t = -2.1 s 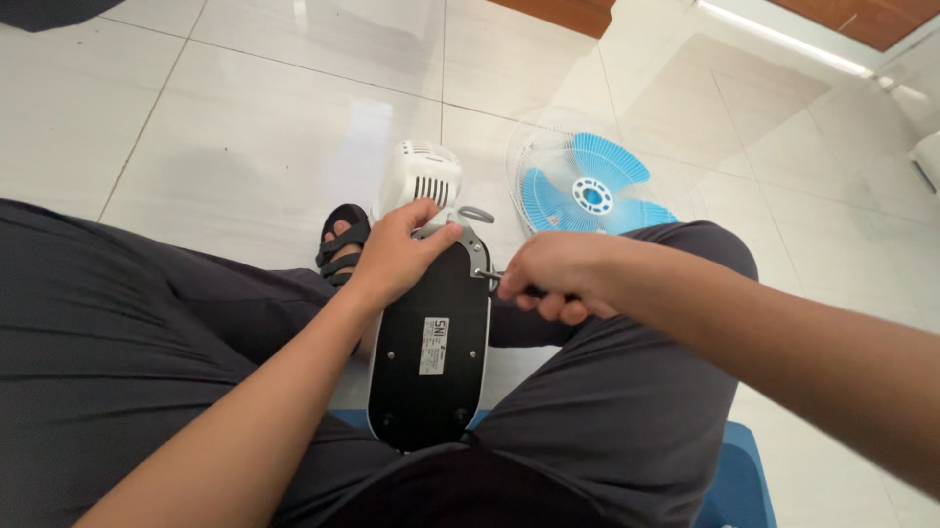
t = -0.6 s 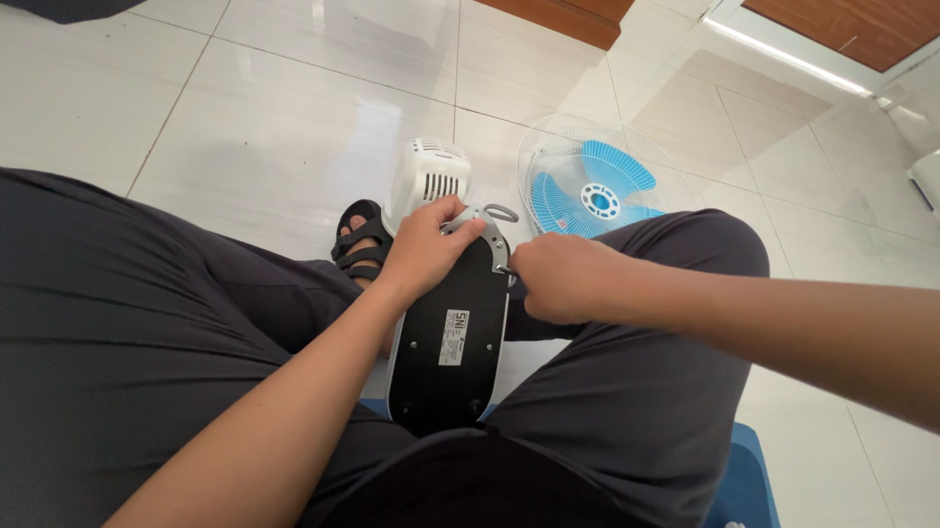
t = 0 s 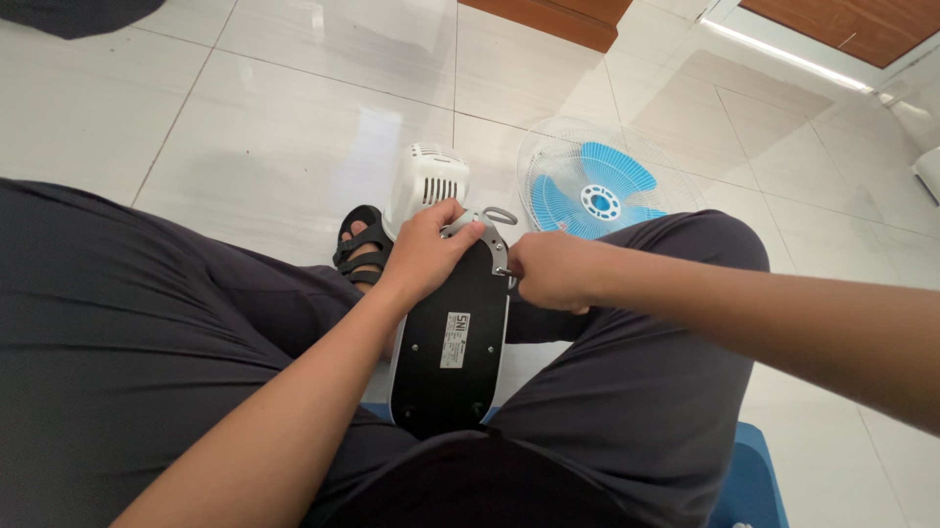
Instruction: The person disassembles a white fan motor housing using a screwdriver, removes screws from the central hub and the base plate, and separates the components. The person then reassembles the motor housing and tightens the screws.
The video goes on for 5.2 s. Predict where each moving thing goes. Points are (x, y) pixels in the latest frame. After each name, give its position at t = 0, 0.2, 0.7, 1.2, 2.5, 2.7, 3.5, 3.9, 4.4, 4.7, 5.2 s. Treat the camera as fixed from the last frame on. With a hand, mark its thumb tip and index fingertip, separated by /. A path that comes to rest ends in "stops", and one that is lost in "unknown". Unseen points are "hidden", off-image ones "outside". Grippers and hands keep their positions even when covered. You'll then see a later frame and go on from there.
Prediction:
black-handled screwdriver: (508, 273) (556, 274) (544, 301) (520, 282) (531, 327) (529, 326) (529, 308) (532, 309) (520, 295) (524, 281) (530, 281)
white fan body with black base plate: (446, 296) (445, 295) (443, 294) (449, 296) (451, 290) (453, 290) (451, 254) stops
left hand: (480, 225)/(454, 232) (475, 223)/(459, 228) (459, 219)/(453, 228) (468, 221)/(455, 228) (464, 219)/(450, 217) (462, 219)/(450, 216) (502, 262)/(496, 295) (524, 263)/(512, 289) (506, 264)/(510, 277) (505, 250)/(516, 284) (519, 255)/(520, 285)
right hand: (538, 289)/(522, 280) (530, 270)/(513, 276) (513, 284)/(507, 288) (515, 300)/(512, 300) (525, 314)/(503, 304) (522, 312)/(500, 301) (514, 279)/(497, 294) (504, 271)/(491, 285) (514, 309)/(544, 302) (528, 298)/(540, 278) (534, 298)/(564, 291)

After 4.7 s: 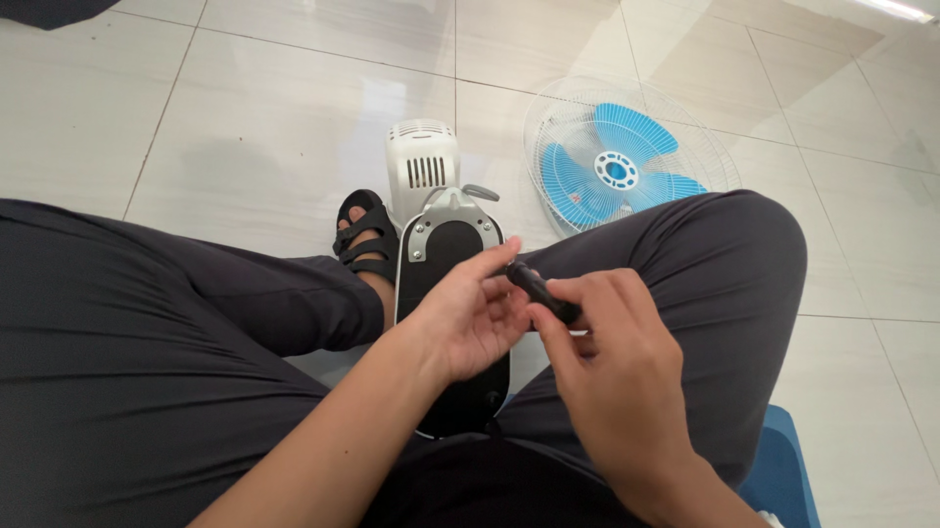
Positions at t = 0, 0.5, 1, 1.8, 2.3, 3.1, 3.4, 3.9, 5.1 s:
left hand: (510, 245)/(524, 283) (527, 252)/(528, 285) (532, 249)/(540, 278) (538, 252)/(549, 277) (533, 249)/(543, 276) (529, 238)/(537, 271) stops
right hand: (539, 311)/(552, 288) (545, 307)/(579, 298) (567, 296)/(562, 268) (547, 298)/(554, 276) (556, 294)/(559, 269) (550, 291)/(555, 268) (550, 293)/(556, 263) (545, 289)/(560, 268) (543, 299)/(551, 261)

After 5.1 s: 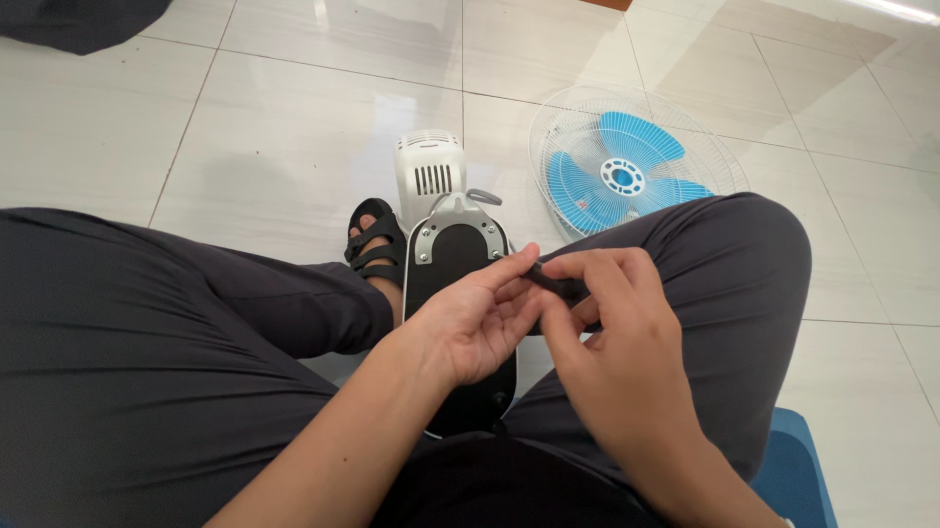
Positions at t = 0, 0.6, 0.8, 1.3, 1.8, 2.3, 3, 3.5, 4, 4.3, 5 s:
left hand: (530, 245)/(535, 273) (524, 246)/(526, 271) (522, 244)/(524, 269) (521, 244)/(525, 269) (525, 254)/(531, 272) (534, 256)/(535, 273) (528, 262)/(525, 278) (538, 253)/(531, 280) (533, 256)/(534, 284) (533, 260)/(532, 278) (519, 268)/(527, 279)
right hand: (546, 302)/(553, 265) (551, 294)/(557, 271) (547, 296)/(552, 268) (555, 297)/(563, 268) (553, 293)/(577, 280) (556, 298)/(578, 267) (553, 287)/(576, 282) (543, 300)/(557, 287) (548, 308)/(563, 289) (547, 301)/(571, 279) (548, 306)/(562, 302)

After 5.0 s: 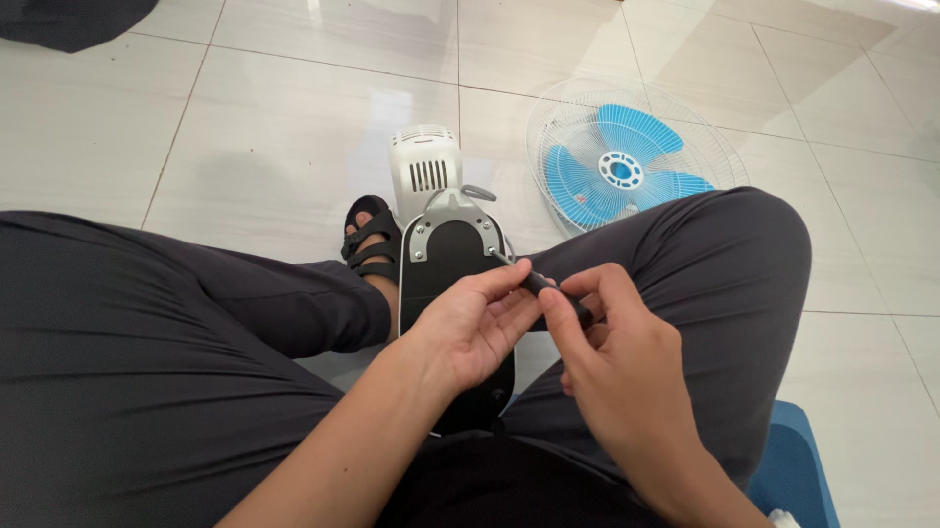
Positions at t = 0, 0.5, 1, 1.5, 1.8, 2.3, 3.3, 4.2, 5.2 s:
black-handled screwdriver: (540, 287) (543, 289) (530, 313) (510, 322) (508, 323) (509, 323) (506, 315) (511, 318) (514, 317)
left hand: (517, 264)/(525, 276) (523, 254)/(526, 273) (522, 283)/(520, 294) (502, 293)/(507, 302) (503, 294)/(505, 304) (509, 306)/(510, 304) (510, 311)/(512, 303) (518, 315)/(517, 308) (520, 314)/(519, 311)
right hand: (546, 302)/(560, 298) (545, 313)/(557, 286) (553, 279)/(539, 280) (492, 262)/(487, 237) (492, 260)/(494, 245) (559, 217)/(560, 216) (524, 239)/(528, 247) (523, 217)/(525, 222) (527, 230)/(526, 229)

